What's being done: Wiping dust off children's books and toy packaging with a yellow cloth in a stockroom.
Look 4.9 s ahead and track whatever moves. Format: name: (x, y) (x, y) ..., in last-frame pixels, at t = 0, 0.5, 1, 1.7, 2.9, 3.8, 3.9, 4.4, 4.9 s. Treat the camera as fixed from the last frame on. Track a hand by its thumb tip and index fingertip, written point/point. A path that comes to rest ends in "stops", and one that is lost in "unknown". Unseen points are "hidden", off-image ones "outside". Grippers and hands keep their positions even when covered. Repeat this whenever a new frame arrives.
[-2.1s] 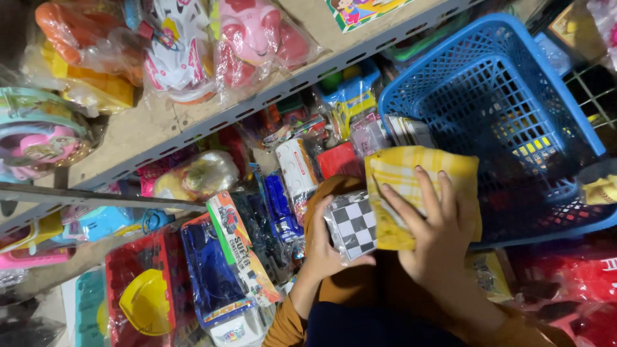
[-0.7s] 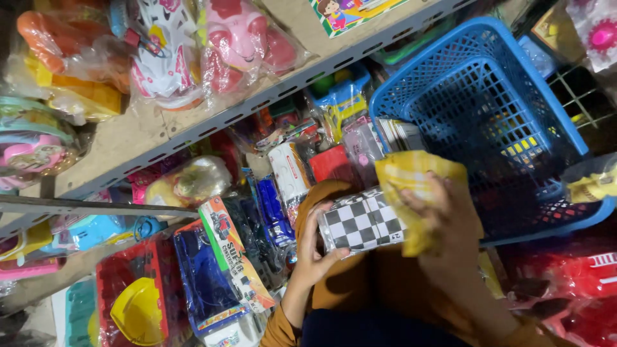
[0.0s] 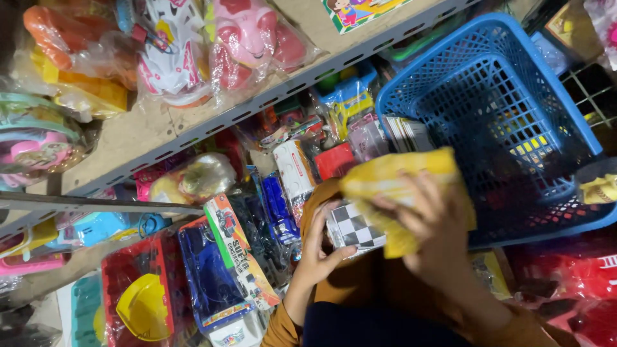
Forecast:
yellow checked cloth: (407, 198) (466, 180) (471, 199) (475, 210) (433, 198) (408, 204) (420, 189) (444, 188) (460, 183)
bundle of plastic-wrapped chess sets: (357, 227) (390, 212) (389, 220) (387, 214) (362, 221) (342, 220) (359, 214) (362, 163) (360, 118)
left hand: (356, 249)/(333, 205) (349, 260)/(368, 231) (368, 249)/(341, 203) (365, 245)/(342, 212) (368, 244)/(345, 208) (364, 238)/(338, 202) (365, 237)/(337, 201) (340, 175)/(295, 129) (384, 154)/(300, 99)
right hand: (391, 237)/(377, 195) (466, 196)/(465, 183) (480, 215)/(477, 198) (469, 232)/(472, 216) (406, 232)/(394, 197) (383, 247)/(378, 211) (412, 231)/(402, 194) (446, 194)/(438, 181) (475, 191)/(475, 170)

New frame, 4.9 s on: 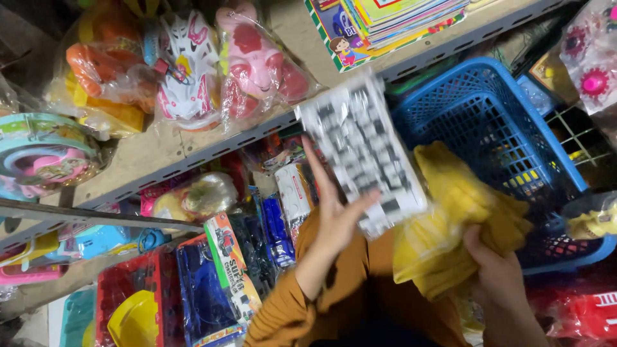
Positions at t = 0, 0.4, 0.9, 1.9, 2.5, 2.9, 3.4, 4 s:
yellow checked cloth: (455, 222) (468, 223) (535, 204) (451, 209) (432, 185) (430, 184) (434, 194) (543, 165)
bundle of plastic-wrapped chess sets: (361, 154) (325, 22) (323, 32) (320, 51) stops
"Mengenal Huruf" children's book: hidden hidden hidden hidden hidden (418, 183) (420, 189) (484, 195)
left hand: (381, 194)/(304, 138) outside unknown
right hand: (469, 230)/(469, 209) (495, 229)/(494, 212) (555, 220)/(565, 209) (446, 217)/(446, 212) (423, 190)/(431, 188) (420, 191)/(431, 189) (429, 201)/(439, 190) (527, 190)/(520, 180)

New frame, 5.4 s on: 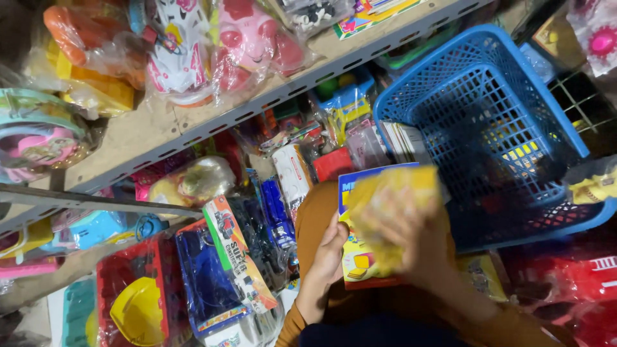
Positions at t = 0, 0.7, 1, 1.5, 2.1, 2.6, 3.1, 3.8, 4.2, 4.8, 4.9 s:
yellow checked cloth: (393, 210) (401, 192) (394, 212) (381, 229) (386, 215) (377, 243) (372, 235) (382, 218) (361, 218) (365, 192) (384, 191)
"Mengenal Huruf" children's book: (378, 231) (376, 227) (375, 230) (373, 222) (369, 221) (373, 217) (363, 212) (362, 219) (368, 219) (369, 231) (370, 229)
left hand: (342, 220)/(352, 200) (341, 221)/(353, 203) (336, 220)/(355, 204) (332, 221)/(348, 211) (327, 220)/(344, 211) (332, 226)/(345, 217) (324, 223)/(342, 216) (326, 223)/(340, 207) (334, 227)/(341, 212) (332, 228)/(341, 210) (327, 226)/(341, 208)
right hand: (379, 243)/(366, 210) (377, 236)/(364, 204) (381, 255)/(378, 207) (370, 257)/(353, 236) (358, 257)/(358, 217) (372, 268)/(352, 250) (352, 274)/(347, 240) (361, 253)/(354, 224) (359, 249)/(331, 226) (368, 222)/(344, 201) (372, 225)/(357, 197)

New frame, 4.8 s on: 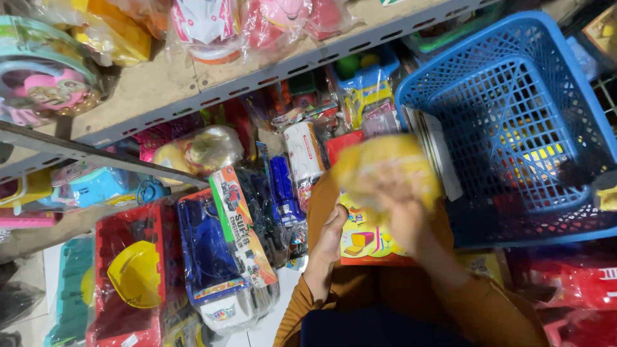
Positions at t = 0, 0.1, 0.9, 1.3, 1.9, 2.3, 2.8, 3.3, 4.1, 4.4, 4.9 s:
yellow checked cloth: (386, 175) (406, 176) (397, 228) (386, 244) (402, 212) (404, 239) (398, 236) (412, 209) (375, 171) (389, 170) (378, 237)
"Mengenal Huruf" children's book: (382, 217) (383, 215) (381, 202) (381, 205) (377, 206) (382, 214) (379, 208) (378, 210) (376, 214) (375, 216) (375, 202)
left hand: (345, 210)/(354, 194) (340, 207)/(355, 191) (332, 205)/(358, 196) (335, 209)/(355, 199) (334, 210)/(356, 198) (333, 208)/(351, 191) (332, 207)/(355, 194) (333, 209)/(351, 195) (333, 211)/(348, 201) (332, 211)/(347, 192) (329, 210)/(358, 206)
right hand: (384, 207)/(363, 182) (388, 210)/(377, 179) (379, 266)/(365, 242) (385, 273)/(363, 253) (382, 254)/(369, 231) (394, 275)/(377, 241) (384, 267)/(371, 239) (382, 240)/(379, 208) (376, 201)/(350, 171) (374, 202)/(358, 176) (379, 266)/(358, 246)

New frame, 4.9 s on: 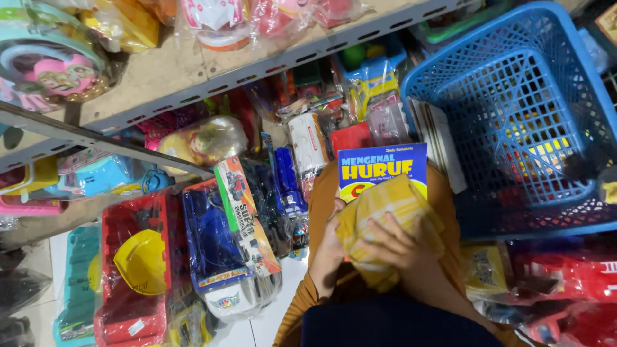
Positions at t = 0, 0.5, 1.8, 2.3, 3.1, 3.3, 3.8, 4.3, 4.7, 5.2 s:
yellow checked cloth: (388, 227) (393, 239) (381, 195) (409, 176) (393, 246) (394, 235) (402, 170) (393, 207) (399, 247) (402, 229)
"Mengenal Huruf" children's book: (384, 193) (391, 197) (385, 195) (383, 208) (391, 199) (390, 193) (388, 208) (387, 196) (392, 197) (387, 190)
left hand: (338, 200)/(366, 197) (339, 200)/(365, 189) (341, 201)/(365, 193) (342, 200)/(364, 189) (343, 202)/(372, 196) (343, 202)/(375, 196) (349, 204)/(364, 191) (342, 199)/(367, 189) (341, 196)/(364, 180) (339, 200)/(371, 193)
right hand: (388, 256)/(367, 236) (378, 273)/(364, 255) (367, 227)/(354, 196) (390, 213)/(379, 187) (389, 272)/(367, 252) (381, 259)/(365, 236) (381, 204)/(363, 178) (396, 227)/(371, 208) (394, 277)/(375, 255) (390, 259)/(378, 234)

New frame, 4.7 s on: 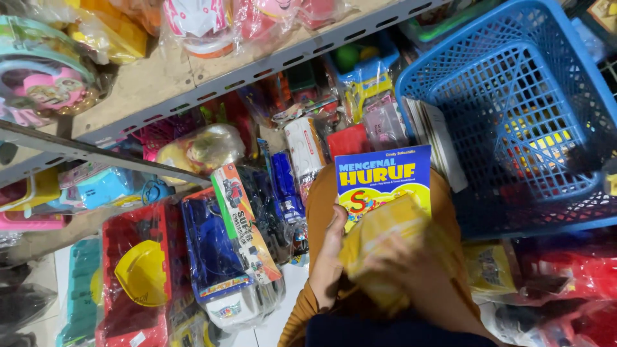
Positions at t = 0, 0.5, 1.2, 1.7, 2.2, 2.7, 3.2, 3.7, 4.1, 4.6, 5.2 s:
yellow checked cloth: (395, 251) (397, 233) (371, 194) (422, 214) (387, 224) (470, 172) (505, 199) (508, 204) (412, 210) (403, 220) (413, 192)
"Mengenal Huruf" children's book: (386, 200) (382, 194) (386, 201) (385, 206) (382, 191) (385, 209) (385, 203) (378, 203) (387, 211) (391, 206) (387, 221)
left hand: (334, 201)/(358, 184) (333, 205)/(366, 197) (341, 206)/(358, 195) (336, 203)/(358, 188) (336, 204)/(361, 196) (362, 204)/(343, 171) (426, 233)/(407, 190) (354, 230)/(350, 184) (364, 230)/(352, 196) (355, 220)/(353, 192) (356, 223)/(354, 196)
right hand: (391, 282)/(371, 260) (386, 264)/(373, 239) (379, 220)/(344, 200) (392, 262)/(382, 233) (376, 253)/(355, 233) (465, 192)/(464, 187) (499, 220)/(514, 211) (495, 238)/(502, 222) (407, 245)/(385, 225) (391, 244)/(377, 218) (390, 225)/(381, 194)

